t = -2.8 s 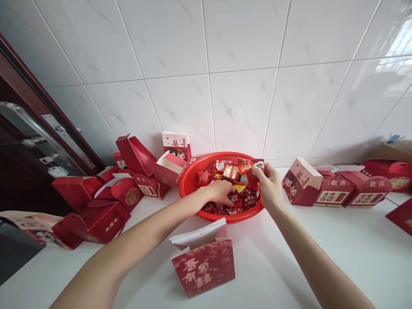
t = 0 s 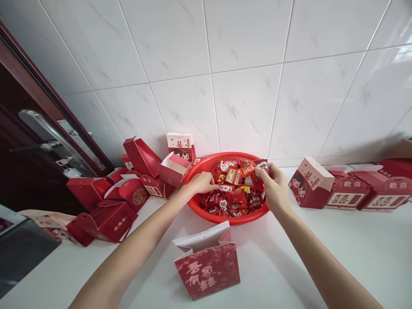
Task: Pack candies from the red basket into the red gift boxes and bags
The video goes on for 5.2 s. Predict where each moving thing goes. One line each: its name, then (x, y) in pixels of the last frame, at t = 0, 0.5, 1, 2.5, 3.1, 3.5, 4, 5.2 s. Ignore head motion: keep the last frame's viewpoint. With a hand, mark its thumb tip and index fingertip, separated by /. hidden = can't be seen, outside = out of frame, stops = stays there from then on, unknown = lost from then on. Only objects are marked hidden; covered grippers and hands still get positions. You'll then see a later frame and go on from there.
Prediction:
left hand: (219, 186)/(209, 193) (202, 183)/(209, 175) (209, 189)/(218, 176) (212, 189)/(217, 188) (215, 177)/(216, 181) (215, 174)/(217, 176) (213, 175)/(217, 176) (248, 211)/(256, 206)

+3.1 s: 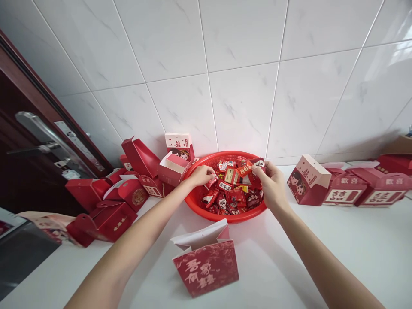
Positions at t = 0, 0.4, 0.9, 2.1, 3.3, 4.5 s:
left hand: (214, 177)/(215, 180) (213, 173)/(216, 175) (212, 175)/(215, 175) (246, 209)/(255, 204) (243, 202)/(244, 190) (243, 197)/(242, 192)

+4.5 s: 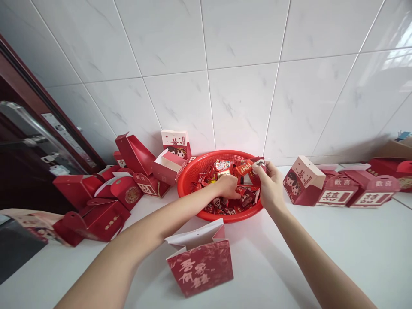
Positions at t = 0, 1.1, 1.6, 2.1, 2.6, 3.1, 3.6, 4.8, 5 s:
left hand: (239, 196)/(238, 192) (227, 179)/(231, 175) (227, 174)/(229, 171) (222, 200)/(232, 205) (231, 188)/(227, 189) (232, 186)/(230, 187) (226, 187)/(229, 190) (231, 199)/(238, 195) (228, 191)/(234, 188)

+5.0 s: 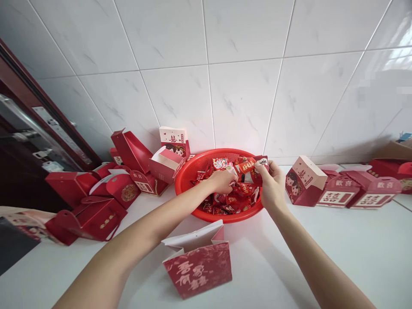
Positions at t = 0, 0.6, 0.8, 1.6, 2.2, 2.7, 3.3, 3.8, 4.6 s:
red floral paper gift bag: (198, 264) (198, 264) (198, 264) (198, 264) (205, 267) (220, 264) (212, 265) (211, 263) (219, 283)
bunch of wrapped candies: (254, 168) (254, 168) (254, 168) (244, 172) (206, 211) (200, 225) (210, 241) (208, 233) (217, 260)
small red wrapped candy: hidden hidden hidden (176, 180) (179, 263) (185, 287) (170, 291) (167, 289) (194, 278)
left hand: (228, 190)/(233, 187) (230, 192)/(235, 186) (235, 199)/(237, 192) (181, 187)/(184, 177) (177, 268)/(175, 278) (185, 300)/(199, 299) (172, 303)/outside (167, 298)/(176, 306) (189, 277)/(196, 295)
right hand: (255, 162)/(258, 167) (255, 161)/(259, 167) (255, 162)/(258, 167) (249, 162)/(249, 164) (217, 197)/(219, 198) (206, 214)/(222, 226) (218, 237)/(210, 238) (217, 225)/(226, 237) (228, 240)/(232, 261)

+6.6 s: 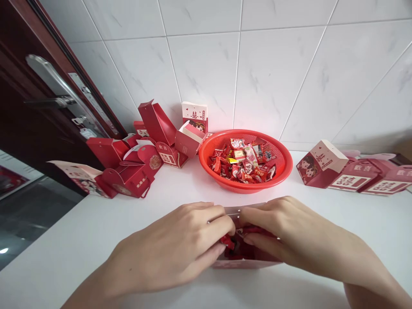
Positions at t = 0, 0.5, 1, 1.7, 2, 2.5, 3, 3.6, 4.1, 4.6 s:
red floral paper gift bag: (242, 244) (239, 247) (246, 233) (245, 226) (244, 216) (241, 207) (240, 203) (242, 207) (243, 212) (246, 209)
bunch of wrapped candies: (248, 238) (242, 248) (244, 232) (250, 225) hidden hidden hidden hidden hidden hidden
small red wrapped candy: (227, 242) (224, 243) (234, 228) hidden hidden hidden hidden hidden hidden hidden
left hand: (223, 238)/(227, 247) (217, 241)/(220, 249) (229, 225)/(238, 225) (219, 211)/(245, 206) (234, 197)/(237, 187) (226, 191)/(243, 181) (229, 187)/(232, 178) (228, 177)/(227, 162) (227, 176)/(226, 171) (233, 182)/(227, 178)
right hand: (247, 229)/(252, 240) (244, 250)/(250, 260) (257, 242)/(244, 246) (261, 226)/(242, 219) (255, 195)/(249, 188) (257, 202)/(247, 175) (253, 187)/(252, 188) (258, 173)/(252, 173) (258, 179)/(245, 171) (253, 176)/(246, 171)

